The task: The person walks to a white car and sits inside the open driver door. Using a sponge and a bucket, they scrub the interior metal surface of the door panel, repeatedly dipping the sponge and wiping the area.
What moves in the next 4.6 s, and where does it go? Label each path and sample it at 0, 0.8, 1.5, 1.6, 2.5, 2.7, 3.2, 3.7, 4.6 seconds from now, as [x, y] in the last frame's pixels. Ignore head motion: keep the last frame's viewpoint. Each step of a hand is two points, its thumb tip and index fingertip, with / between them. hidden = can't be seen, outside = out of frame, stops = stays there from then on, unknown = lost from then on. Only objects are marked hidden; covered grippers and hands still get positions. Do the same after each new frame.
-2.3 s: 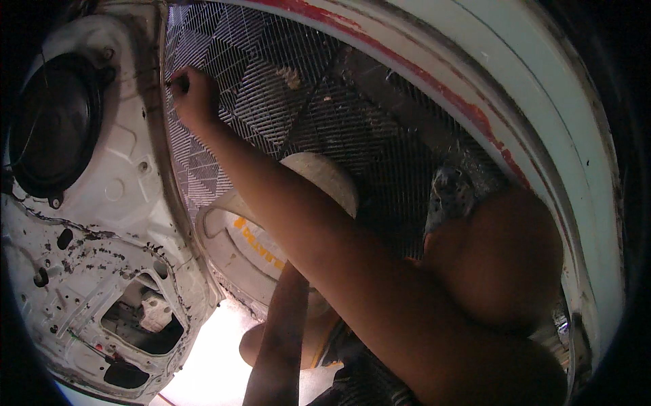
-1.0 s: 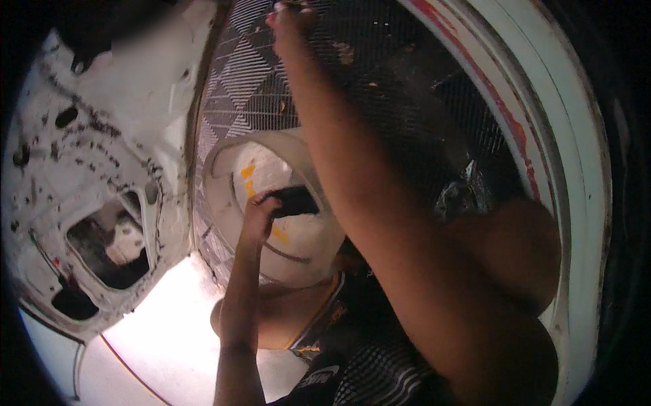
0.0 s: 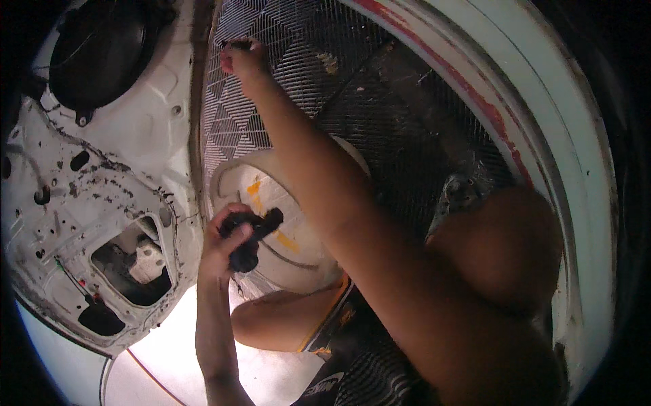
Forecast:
black cloth rag: [247, 235] [256, 221] [241, 195] [242, 199] [238, 223] [217, 247] [217, 237] [227, 242] [220, 202]
small dark scrubbing sponge: [240, 45] [192, 84] [204, 194] [199, 191] [173, 231] [152, 249] [164, 192] [186, 132] [205, 102]
left hand: [250, 228]/[247, 211] [227, 226]/[222, 224] [216, 214]/[208, 201] [223, 213]/[214, 201] [205, 222]/[226, 191] [246, 218]/[274, 197] [179, 236]/[194, 204] [219, 230]/[224, 209] [223, 208]/[212, 195]
right hand: [224, 47]/[227, 44] [187, 103]/[191, 107] [213, 205]/[221, 197] [208, 204]/[219, 198] [175, 243]/[185, 232] [154, 263]/[166, 264] [175, 225]/[179, 209] [184, 150]/[187, 139] [209, 103]/[200, 96]

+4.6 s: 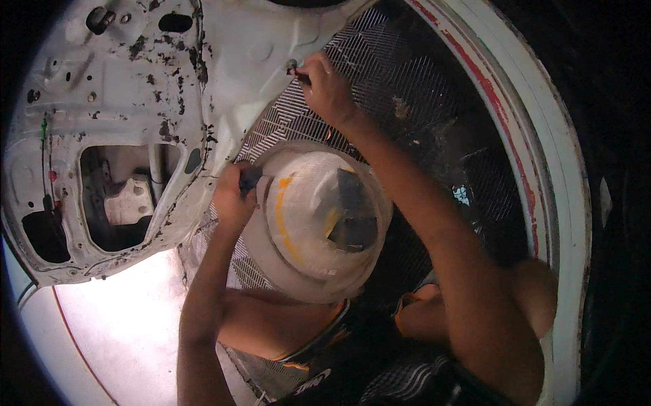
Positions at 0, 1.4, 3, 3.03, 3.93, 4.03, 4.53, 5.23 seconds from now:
black cloth rag: [249, 179] [250, 181] [249, 185] [250, 184] [345, 231] [347, 228] [292, 175] [237, 169]
small dark scrubbing sponge: [302, 77] [301, 88] [312, 67] [312, 66] [355, 63] [326, 62] [345, 47] [290, 66]
left hand: [248, 186]/[246, 167] [253, 184]/[251, 170] [251, 187]/[251, 172] [251, 187]/[252, 172] [341, 235]/[346, 218] [356, 238]/[358, 223] [300, 181]/[301, 167] [237, 176]/[233, 164]
right hand: [302, 81]/[303, 69] [309, 85]/[287, 75] [294, 77]/[299, 72] [296, 75]/[302, 70] [341, 59]/[340, 61] [323, 60]/[324, 60] [326, 35]/[329, 39] [292, 64]/[289, 58]

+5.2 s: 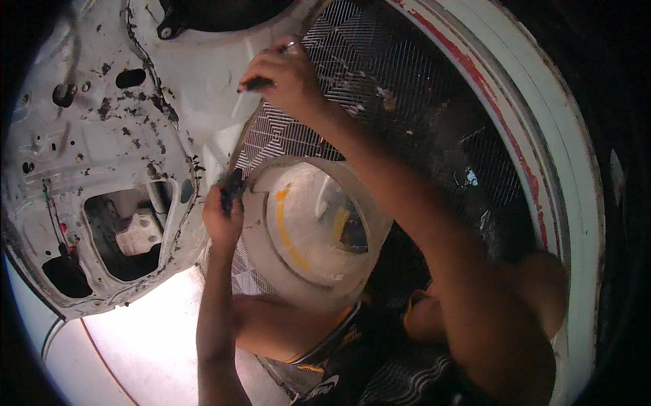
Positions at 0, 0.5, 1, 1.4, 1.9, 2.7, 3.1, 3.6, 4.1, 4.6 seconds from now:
small dark scrubbing sponge: [258, 83] [263, 76] [320, 41] [359, 65] [309, 35] [316, 46] [309, 46] [300, 46] [292, 46] [323, 11]
left hand: [234, 195]/[227, 185] [245, 195]/[237, 185] stops
right hand: [261, 80]/[255, 76] [264, 81]/[253, 75] [302, 27]/[309, 29] [346, 44]/[351, 47] [294, 30]/[305, 27] [309, 38]/[309, 36] [293, 39]/[296, 31] [308, 49]/[310, 43] [291, 39]/[295, 36] [313, 12]/[319, 15]

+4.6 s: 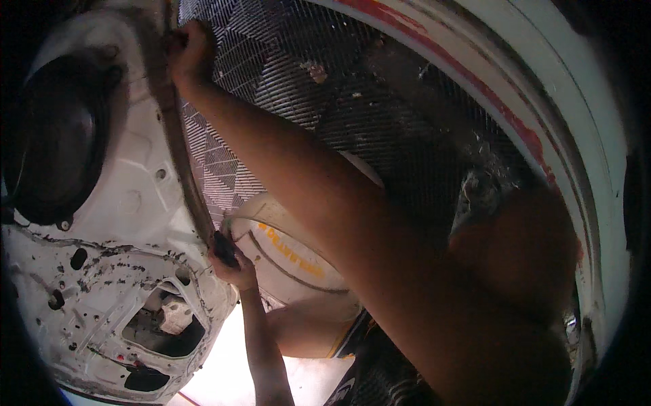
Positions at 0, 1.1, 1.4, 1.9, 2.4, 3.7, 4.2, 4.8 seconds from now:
small dark scrubbing sponge: [178, 42] [176, 51] [202, 22] outside [173, 6] outside [129, 4] [102, 10]
right hand: [170, 51]/[178, 49] [167, 51]/[170, 43] [186, 21]/[193, 20] [172, 1]/outside [161, 7]/outside [154, 3]/outside [134, 7]/[127, 4] [112, 13]/[101, 9]

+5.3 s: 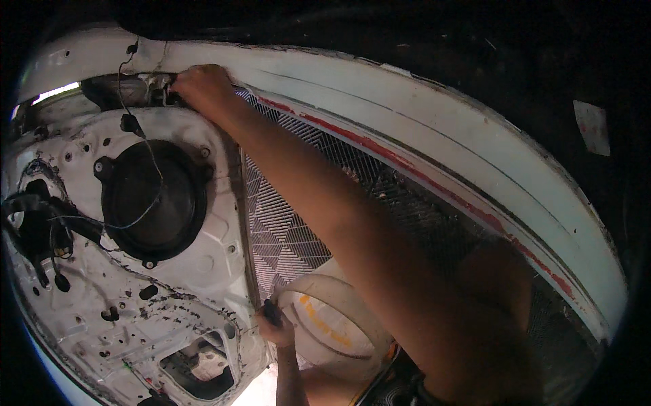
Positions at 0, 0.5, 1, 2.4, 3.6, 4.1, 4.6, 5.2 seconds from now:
black cloth rag: [272, 313] [272, 310] [276, 337] [212, 312] [289, 332] [339, 325] [370, 330] [375, 335]
small dark scrubbing sponge: [190, 93] [199, 92] [207, 91] [236, 95] hidden hidden hidden hidden
left hand: [277, 307]/[265, 305] [277, 307]/[265, 304] [286, 332]/[273, 323] [222, 304]/[209, 294] [295, 323]/[289, 318] [349, 316]/[347, 309] [376, 324]/[375, 324] [383, 329]/[379, 328]
right hand: [185, 91]/[179, 90] [184, 91]/[175, 90] [208, 95]/[209, 86] [237, 103]/[230, 82] [150, 99]/[146, 100] [134, 95]/[131, 93] [128, 96]/[124, 93] [140, 96]/[136, 96]

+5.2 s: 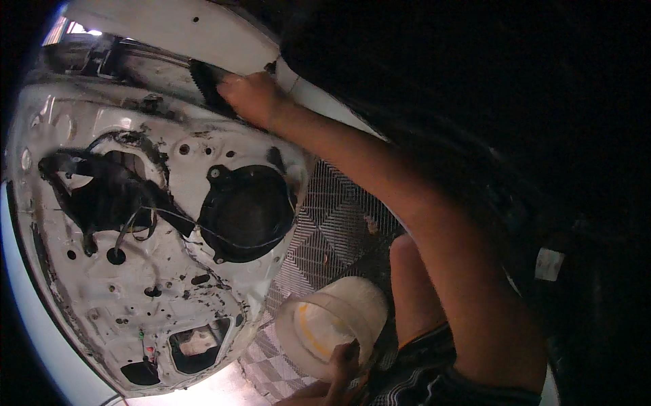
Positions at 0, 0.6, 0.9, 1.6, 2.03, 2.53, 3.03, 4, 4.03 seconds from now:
small dark scrubbing sponge: hidden hidden [229, 92] [222, 97] [204, 90] [176, 81] hidden hidden hidden
right hand: [233, 100]/[229, 97] [217, 88]/[214, 83] [242, 104]/[240, 101] [237, 106]/[223, 101] [230, 100]/[226, 95] [180, 74]/[174, 64] [146, 84]/[147, 82] [148, 71]/[149, 70] [142, 69]/[143, 68]

